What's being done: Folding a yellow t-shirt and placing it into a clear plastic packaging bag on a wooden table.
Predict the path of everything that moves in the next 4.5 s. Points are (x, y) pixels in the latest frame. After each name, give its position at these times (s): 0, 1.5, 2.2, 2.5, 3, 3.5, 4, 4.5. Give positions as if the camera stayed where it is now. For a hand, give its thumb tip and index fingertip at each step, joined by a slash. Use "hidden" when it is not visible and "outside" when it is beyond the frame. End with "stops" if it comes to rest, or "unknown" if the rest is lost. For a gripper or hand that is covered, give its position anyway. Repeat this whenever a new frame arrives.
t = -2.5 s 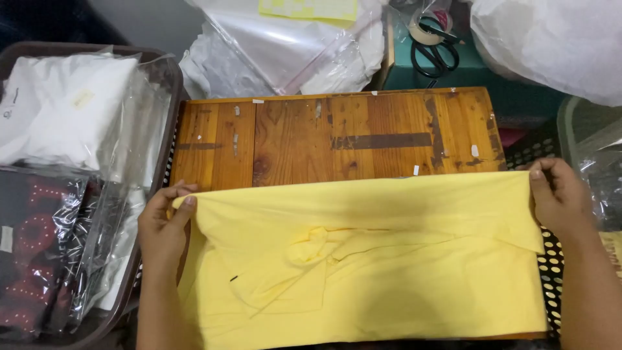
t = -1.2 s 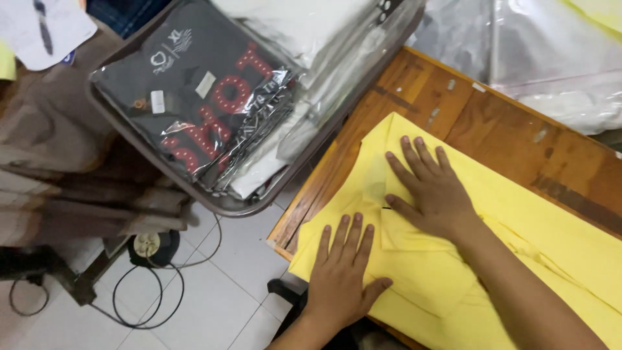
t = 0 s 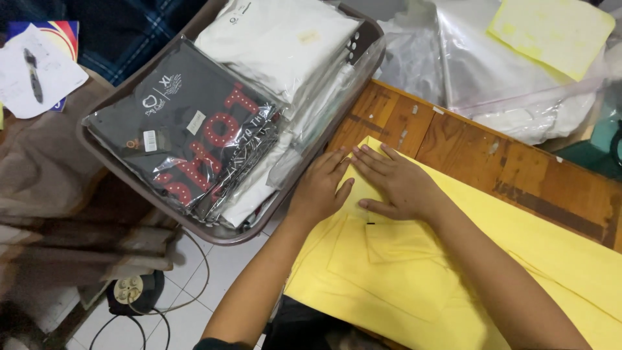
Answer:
yellow t-shirt: (476, 277) (427, 260) (429, 261) (433, 259) (431, 263) (435, 264) (440, 260) (467, 267)
left hand: (353, 179)/(349, 159) (291, 296)/(294, 321) (293, 291)/(289, 300) (287, 291)/(288, 298) (276, 288)/(279, 282) (284, 298)/(287, 277) (287, 279)/(285, 279) (290, 275)/(286, 274)
right hand: (358, 205)/(351, 160) (305, 326)/(276, 273) (285, 258)/(290, 254) (287, 250)/(289, 249) (323, 267)/(313, 255) (329, 241)/(330, 243) (331, 226)/(334, 219) (397, 290)/(406, 280)

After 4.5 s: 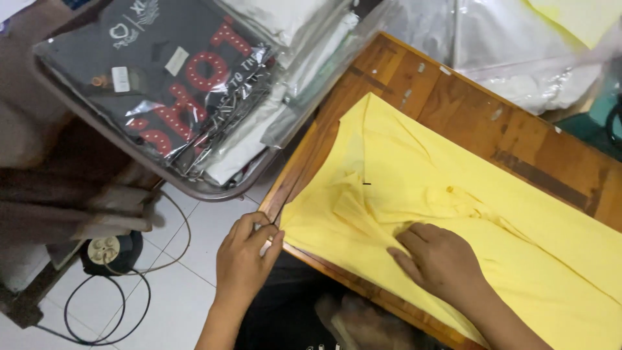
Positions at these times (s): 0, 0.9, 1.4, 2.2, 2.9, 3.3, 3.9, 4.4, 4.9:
yellow t-shirt: (466, 228) (463, 232) (453, 236) (459, 222) (460, 213) (461, 210) (465, 215) (479, 240) (486, 253)
left hand: (280, 233)/(276, 232) (281, 234)/(279, 232) (281, 237)/(273, 234) (351, 134)/(354, 111) (357, 123)/(363, 100) (355, 125)/(358, 98) (352, 123)/(356, 97) (374, 125)/(359, 101) (384, 120)/(361, 106)
right hand: (391, 250)/(400, 241) (443, 155)/(448, 142) (296, 257)/(276, 219) (368, 130)/(355, 102) (368, 135)/(376, 119) (366, 138)/(365, 134) (357, 139)/(365, 132) (479, 189)/(481, 177) (507, 218)/(499, 214)

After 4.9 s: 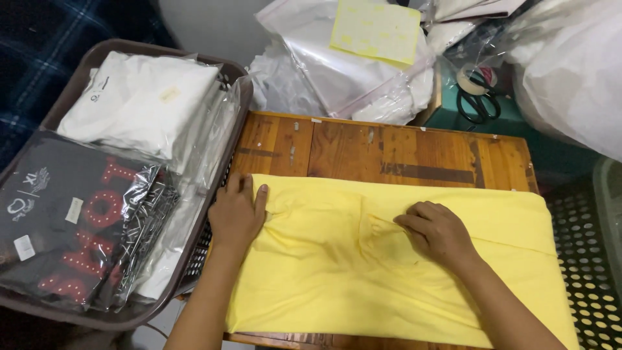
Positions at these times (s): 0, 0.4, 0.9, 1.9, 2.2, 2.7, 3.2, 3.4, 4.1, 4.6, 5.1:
yellow t-shirt: (398, 262) (400, 259) (399, 259) (395, 260) (396, 261) (394, 260) (384, 262) (384, 264) (386, 266) (397, 264) (388, 251)
left hand: (266, 187)/(249, 180) (267, 195)/(249, 178) (307, 223)/(315, 191) (304, 215)/(294, 179) (303, 215)/(294, 181) (278, 225)/(270, 189) (248, 248)/(242, 208) (255, 244)/(252, 209) (339, 244)/(354, 239) (394, 273)/(392, 240) (367, 249)/(378, 221)
right hand: (405, 223)/(399, 221) (408, 215)/(400, 212) (377, 231)/(357, 202) (506, 234)/(504, 222) (512, 248)/(519, 246) (541, 244)/(534, 220) (577, 239)/(575, 213) (573, 251)/(565, 216) (584, 240)/(574, 218) (546, 205)/(546, 182) (564, 221)/(524, 228)

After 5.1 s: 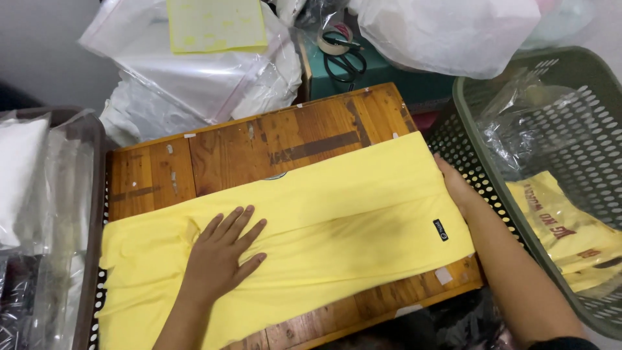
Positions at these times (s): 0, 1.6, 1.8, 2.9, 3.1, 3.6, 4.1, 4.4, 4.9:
yellow t-shirt: (292, 243) (313, 241) (300, 247) (312, 229) (311, 235) (298, 233) (315, 254) (318, 256) (309, 245)
left hand: (265, 253)/(265, 221) (165, 341)/(128, 327) (170, 337)/(133, 327) (279, 254)/(265, 214) (264, 255)/(256, 213) outside outside outside outside
right hand: (435, 151)/(410, 169) (520, 163)/(512, 168) (516, 163)/(506, 164) (511, 293)/(508, 287) (515, 304)/(510, 286) (517, 309)/(517, 295) (504, 282)/(503, 270) (512, 289)/(506, 276) (511, 301)/(525, 273)

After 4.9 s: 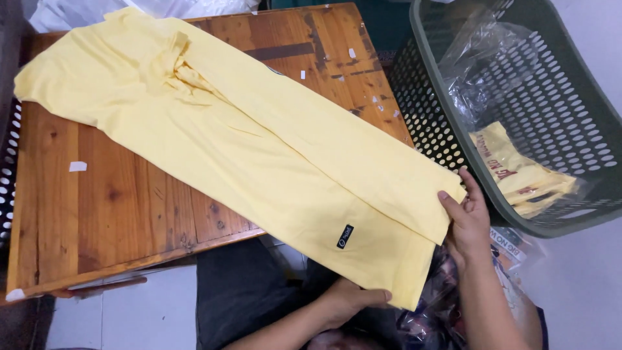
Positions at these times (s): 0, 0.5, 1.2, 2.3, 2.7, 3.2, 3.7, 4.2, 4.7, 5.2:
yellow t-shirt: (248, 141) (246, 143) (291, 161) (209, 109) (215, 108) (229, 115) (245, 119) (245, 121) (243, 120) (252, 121)
left hand: (389, 296)/(389, 273) (391, 295)/(395, 279) (462, 305)/(466, 284) (205, 143)/(218, 136) (226, 156)/(236, 146) (259, 184)/(264, 170) (294, 208)/(287, 207) (335, 238)/(332, 220) (336, 251)/(335, 237) (368, 222)/(381, 235)
right hand: (442, 196)/(458, 173) (419, 222)/(407, 215) (504, 227)/(479, 217) (317, 111)/(331, 98) (325, 93)/(336, 88) (364, 101)/(365, 108) (390, 98)/(386, 99) (393, 103)/(392, 91) (389, 107)/(396, 104) (391, 86)/(401, 77)

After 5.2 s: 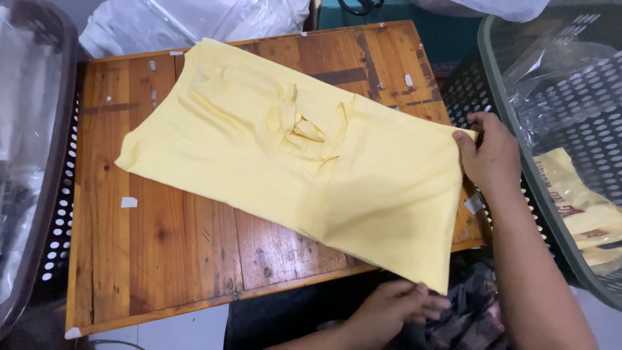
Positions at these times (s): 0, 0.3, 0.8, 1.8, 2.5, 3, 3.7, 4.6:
yellow t-shirt: (301, 163) (300, 158) (298, 161) (302, 156) (300, 150) (306, 146) (306, 147) (300, 147)
left hand: (427, 289)/(440, 303) (398, 230)/(400, 204) (324, 148)/(321, 141) (379, 158)/(377, 116) (381, 138)/(383, 104) (353, 222)/(365, 182) (329, 228)/(343, 220) (322, 223)/(337, 213)
right hand: (458, 134)/(469, 122) (424, 178)/(438, 148) (402, 188)/(415, 157) (426, 177)/(442, 149) (422, 132)/(441, 105) (407, 241)/(415, 200) (446, 275)/(445, 262) (442, 264)/(445, 251)

